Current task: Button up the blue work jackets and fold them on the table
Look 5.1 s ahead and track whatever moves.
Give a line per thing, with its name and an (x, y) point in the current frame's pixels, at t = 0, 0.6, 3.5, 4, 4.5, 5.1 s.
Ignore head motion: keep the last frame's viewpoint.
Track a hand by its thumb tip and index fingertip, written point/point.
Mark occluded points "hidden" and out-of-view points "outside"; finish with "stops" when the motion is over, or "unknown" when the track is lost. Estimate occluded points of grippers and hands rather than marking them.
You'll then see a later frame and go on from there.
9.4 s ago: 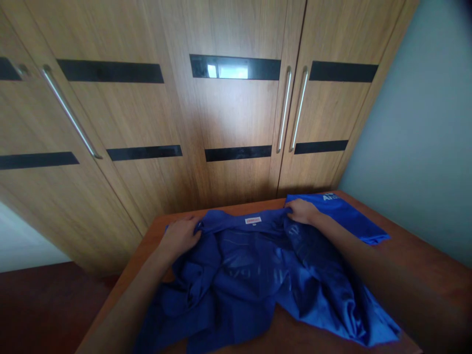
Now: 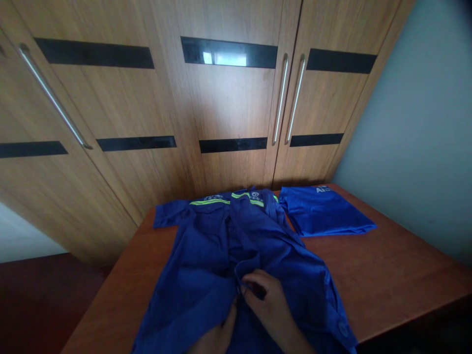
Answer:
left hand: (219, 311)/(230, 296) (216, 312)/(228, 296) (240, 299)/(243, 301) unknown
right hand: (244, 289)/(237, 287) (245, 287)/(242, 288) (251, 289)/(249, 296) (259, 270)/(263, 286) (249, 281)/(240, 266) (254, 279)/(253, 275)

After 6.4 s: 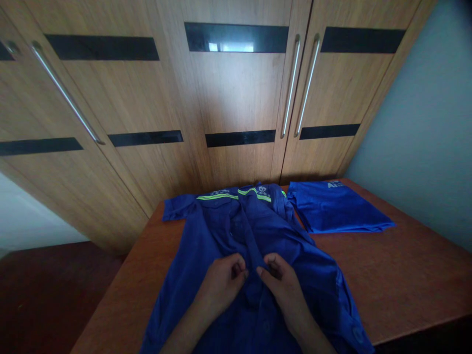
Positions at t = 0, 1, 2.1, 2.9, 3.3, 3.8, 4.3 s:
left hand: (246, 274)/(246, 277) (246, 271)/(251, 273) (250, 269)/(248, 276) (243, 263)/(246, 270) (232, 302)/(238, 273) (245, 287)/(247, 280) (246, 308)/(252, 297)
right hand: (257, 269)/(263, 270) (258, 270)/(256, 269) (258, 270)/(251, 273) (267, 273)/(258, 260) (281, 300)/(269, 276) (264, 282)/(253, 266) (263, 277)/(250, 277)

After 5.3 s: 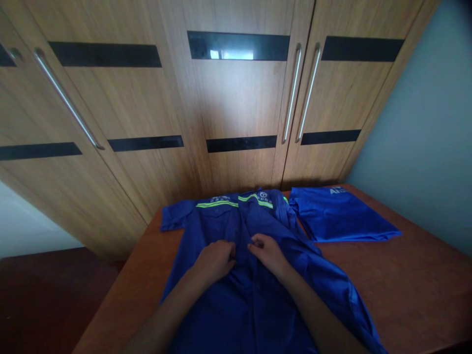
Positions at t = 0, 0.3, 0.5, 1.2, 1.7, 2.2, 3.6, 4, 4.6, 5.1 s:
left hand: (232, 262)/(234, 260) (229, 261)/(232, 262) (244, 236)/(242, 241) (246, 240)/(249, 242) (245, 240)/(249, 241) (245, 238)/(248, 237) (249, 238)/(246, 240) (248, 243)/(247, 246) (251, 239)/(249, 240) (243, 233)/(247, 232)
right hand: (249, 246)/(250, 248) (249, 244)/(251, 245) (252, 239)/(253, 240) (253, 236)/(253, 235) (254, 237)/(252, 235) (249, 239)/(246, 233) (255, 238)/(251, 240) (255, 241)/(249, 243) (254, 233)/(254, 237) (259, 236)/(257, 232)

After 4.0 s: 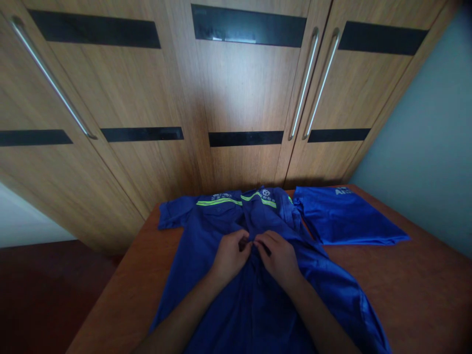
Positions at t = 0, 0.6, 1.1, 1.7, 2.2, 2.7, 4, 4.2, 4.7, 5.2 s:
blue work jacket with neon stripes: (253, 272) (253, 273) (254, 276) (254, 286) (253, 279) (255, 275) (253, 270) stops
left hand: (252, 245)/(250, 248) (255, 241)/(253, 241) (247, 234)/(251, 233) (240, 262)/(244, 257) (235, 228)/(239, 229) (239, 222)/(243, 223) (248, 219)/(248, 218) (248, 222)/(249, 221) (248, 216)/(246, 220) (250, 218)/(250, 220)
right hand: (259, 243)/(252, 244) (259, 235)/(258, 239) (264, 238)/(260, 233) (268, 267)/(264, 260) (249, 239)/(243, 233) (255, 227)/(250, 223) (254, 229)/(248, 218) (255, 235)/(249, 218) (248, 228)/(245, 218) (256, 219)/(252, 222)

